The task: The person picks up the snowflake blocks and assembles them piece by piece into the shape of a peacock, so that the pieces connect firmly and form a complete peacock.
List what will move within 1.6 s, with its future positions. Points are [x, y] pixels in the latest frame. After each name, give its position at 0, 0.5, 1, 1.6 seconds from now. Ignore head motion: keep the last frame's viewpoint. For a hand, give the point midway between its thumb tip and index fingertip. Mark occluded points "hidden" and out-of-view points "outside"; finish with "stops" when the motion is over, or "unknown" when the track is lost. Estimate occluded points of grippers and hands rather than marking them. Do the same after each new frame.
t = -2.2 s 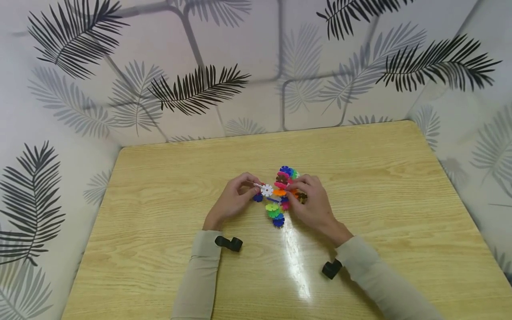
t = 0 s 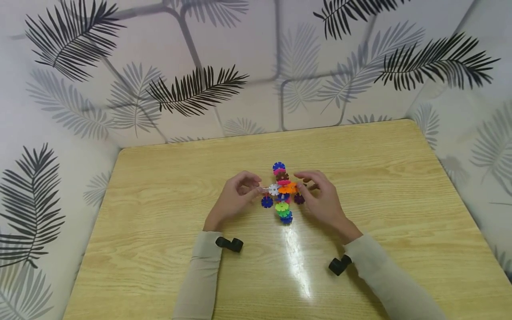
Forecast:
left hand: [262, 182] [262, 158] [271, 154] unknown
right hand: [295, 179] [305, 189] [297, 199] unknown

